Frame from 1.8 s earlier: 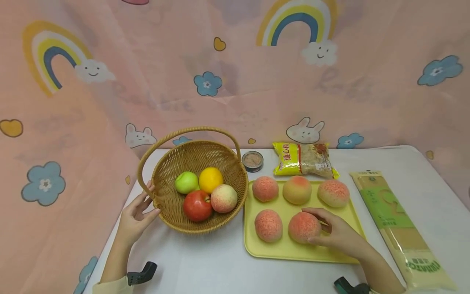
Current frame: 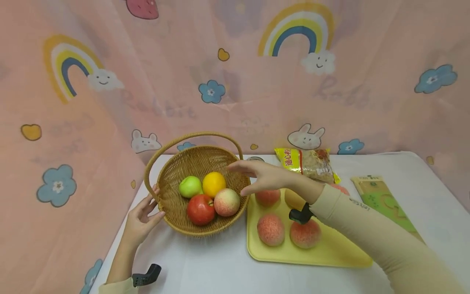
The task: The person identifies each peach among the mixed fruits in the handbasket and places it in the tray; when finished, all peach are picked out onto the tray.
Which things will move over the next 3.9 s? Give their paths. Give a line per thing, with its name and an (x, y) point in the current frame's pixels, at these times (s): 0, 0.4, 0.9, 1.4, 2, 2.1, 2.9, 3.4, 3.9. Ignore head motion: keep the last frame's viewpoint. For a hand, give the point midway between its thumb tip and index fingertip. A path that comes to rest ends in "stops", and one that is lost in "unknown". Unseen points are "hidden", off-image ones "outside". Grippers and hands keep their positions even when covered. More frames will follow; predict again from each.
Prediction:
pink and cream speckled peach: (227, 203) (227, 203) (227, 203) (226, 204) (222, 195) (222, 191) (279, 181) (326, 205) (345, 229)
right hand: (240, 180) (227, 193) (228, 201) (228, 202) (227, 192) (227, 189) (287, 177) (335, 200) (353, 223)

